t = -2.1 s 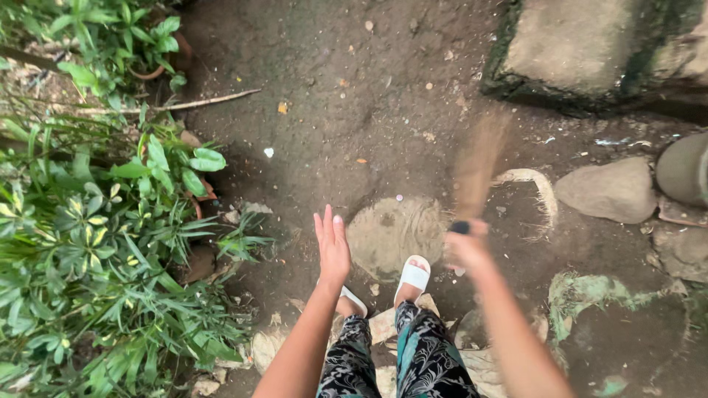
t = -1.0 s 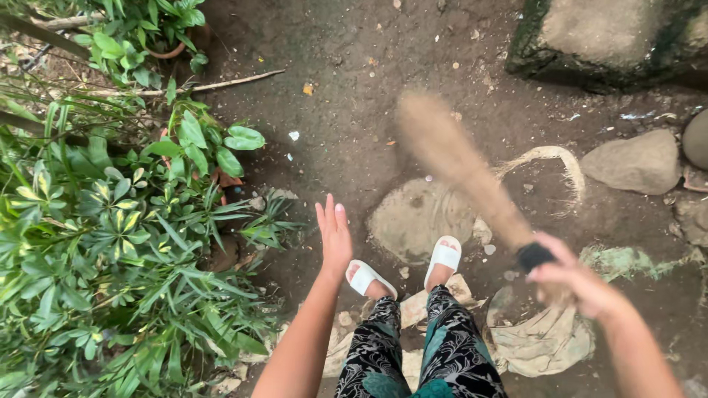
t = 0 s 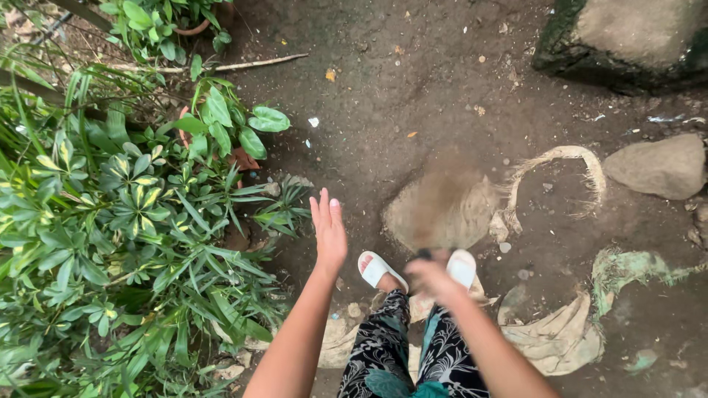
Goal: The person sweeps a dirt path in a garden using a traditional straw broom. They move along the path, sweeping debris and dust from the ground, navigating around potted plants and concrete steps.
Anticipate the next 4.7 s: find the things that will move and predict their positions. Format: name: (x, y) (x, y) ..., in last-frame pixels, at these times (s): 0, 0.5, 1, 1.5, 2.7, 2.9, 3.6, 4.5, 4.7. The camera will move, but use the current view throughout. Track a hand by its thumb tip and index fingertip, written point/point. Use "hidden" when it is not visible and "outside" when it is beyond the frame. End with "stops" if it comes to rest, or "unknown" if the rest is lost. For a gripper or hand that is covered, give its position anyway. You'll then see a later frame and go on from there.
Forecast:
straw broom with black band: (434, 221) (499, 261) (408, 295) (417, 280) (337, 310) (380, 319) (288, 320) (304, 295) (316, 204)
left hand: (333, 203)/(323, 190) (345, 221)/(334, 206) (353, 264)/(343, 245) (329, 269)/(321, 249) (282, 249)/(281, 231) (263, 247)/(263, 230) (232, 241)/(228, 223) (236, 216)/(227, 209) (244, 215)/(237, 210)
right hand: (417, 260)/(418, 256) (495, 331)/(510, 310) (462, 392)/(460, 342) (429, 364)/(438, 326) (342, 397)/(363, 355) outside/(386, 374) (306, 381)/(323, 342) (342, 320)/(348, 321) (342, 211)/(347, 217)

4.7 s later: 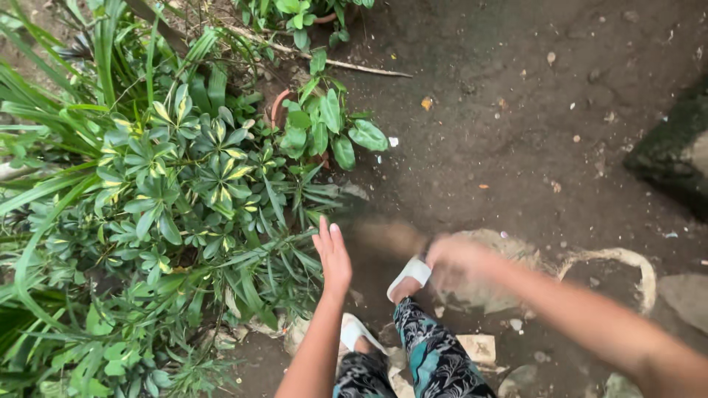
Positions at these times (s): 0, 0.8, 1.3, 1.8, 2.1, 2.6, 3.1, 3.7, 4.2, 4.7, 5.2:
straw broom with black band: (404, 243) (425, 90) (458, 171) (445, 205) (441, 73) (472, 128) (543, 286) (537, 175) (520, 144) (497, 120) (553, 191)
left hand: (334, 229)/(322, 218) (352, 219)/(344, 210) (347, 205)/(338, 196) (357, 203)/(347, 195) (362, 197)/(351, 189) (387, 179)/(376, 170) (441, 130)/(430, 121) (438, 79)/(428, 66) (448, 82)/(440, 70) (431, 63)/(423, 52) (402, 40)/(394, 30)
right hand: (430, 261)/(429, 266) (453, 117)/(454, 117) (487, 170)/(491, 179) (492, 206)/(488, 206) (465, 81)/(464, 85) (540, 216)/(530, 190) (523, 289)/(515, 290) (511, 261)/(528, 250) (519, 221)/(523, 206) (455, 150)/(458, 152) (488, 209)/(504, 216)

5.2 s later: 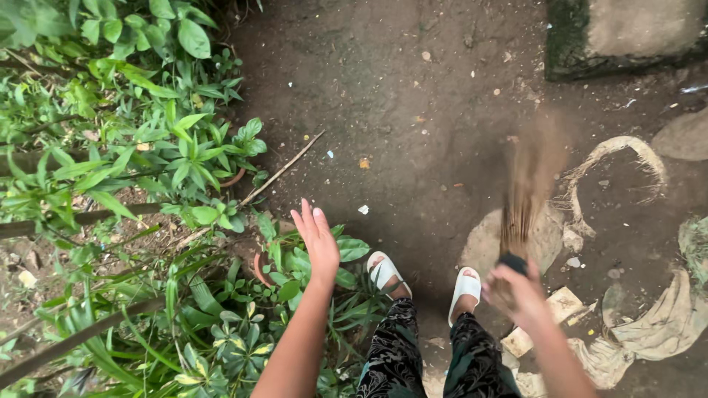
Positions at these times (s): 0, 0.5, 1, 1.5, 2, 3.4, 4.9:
straw broom with black band: (520, 216) (304, 239) (334, 266) (474, 204) (555, 137) (531, 22) outside
left hand: (317, 212)/(304, 200) (283, 213)/(270, 201) (288, 213)/(277, 201) (356, 175)/(343, 162) (466, 95)/(445, 89) (465, 42)/(439, 42) (292, 88)/(278, 86)
right hand: (485, 271)/(500, 257) (349, 311)/(347, 269) (337, 316)/(344, 304) (524, 288)/(517, 263) (530, 165)/(522, 163) (633, 80)/(604, 50) (445, 77)/(462, 50)

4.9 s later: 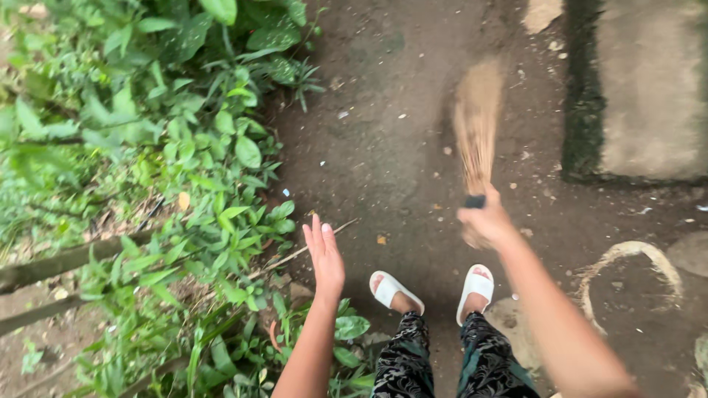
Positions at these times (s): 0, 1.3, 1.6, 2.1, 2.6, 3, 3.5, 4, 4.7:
straw broom with black band: (477, 149) (376, 206) (395, 267) (377, 250) (316, 301) (424, 256) (325, 325) (459, 146) (555, 47)
left hand: (326, 228)/(315, 216) (294, 249)/(285, 238) (282, 253)/(273, 242) (275, 261)/(267, 251) (277, 258)/(270, 247) (267, 263)/(261, 252) (301, 241)/(296, 229) (348, 153)/(350, 149) (449, 42)/(438, 48)
right hand: (459, 220)/(476, 192) (422, 266)/(423, 229) (373, 319)/(379, 317) (449, 317)/(430, 265) (334, 328)/(338, 294) (432, 328)/(441, 279) (383, 358)/(368, 322) (531, 220)/(523, 193) (582, 120)/(594, 91)

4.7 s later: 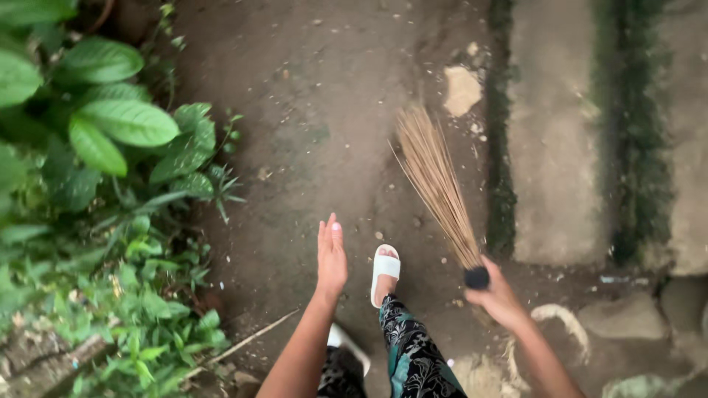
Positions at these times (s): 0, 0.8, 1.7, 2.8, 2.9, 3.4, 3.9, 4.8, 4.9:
straw broom with black band: (446, 205) (478, 166) (464, 125) (403, 116) (381, 132) (398, 161) (384, 181) (281, 184) (276, 194)
left hand: (336, 227)/(332, 215) (367, 189)/(357, 178) (324, 190)/(314, 181) unknown
right hand: (465, 291)/(480, 252) (474, 257)/(498, 225) (495, 183)/(489, 150) (412, 164)/(418, 146) (414, 183)/(416, 151) (413, 216)/(421, 187) (373, 247)/(387, 221) (307, 239)/(313, 208) (322, 236)/(319, 208)

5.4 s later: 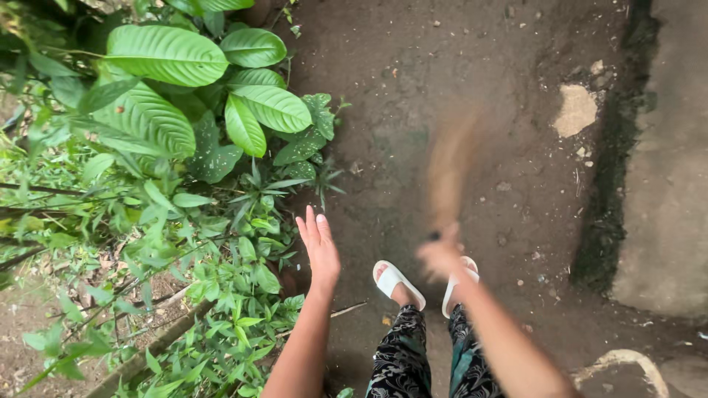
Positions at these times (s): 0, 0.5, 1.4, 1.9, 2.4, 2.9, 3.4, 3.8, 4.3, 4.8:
straw broom with black band: (445, 190) (428, 229) (420, 227) (594, 62) (435, 64) (477, 29) outside outside outside outside
left hand: (321, 218)/(308, 206) (294, 227)/(284, 214) (306, 224)/(299, 212) (333, 167)/(323, 159) (381, 87)/(367, 84) (384, 52)/(367, 53) (382, 47)/(366, 46) (365, 5)/(351, 8) outside unknown
right hand: (426, 251)/(442, 229) (493, 291)/(473, 240) (479, 298)/(469, 247) (567, 117)/(571, 110) (491, 108)/(481, 79) (443, 81)/(443, 88) (567, 42)/(549, 27) outside/(476, 27) outside (434, 6)/(441, 9)

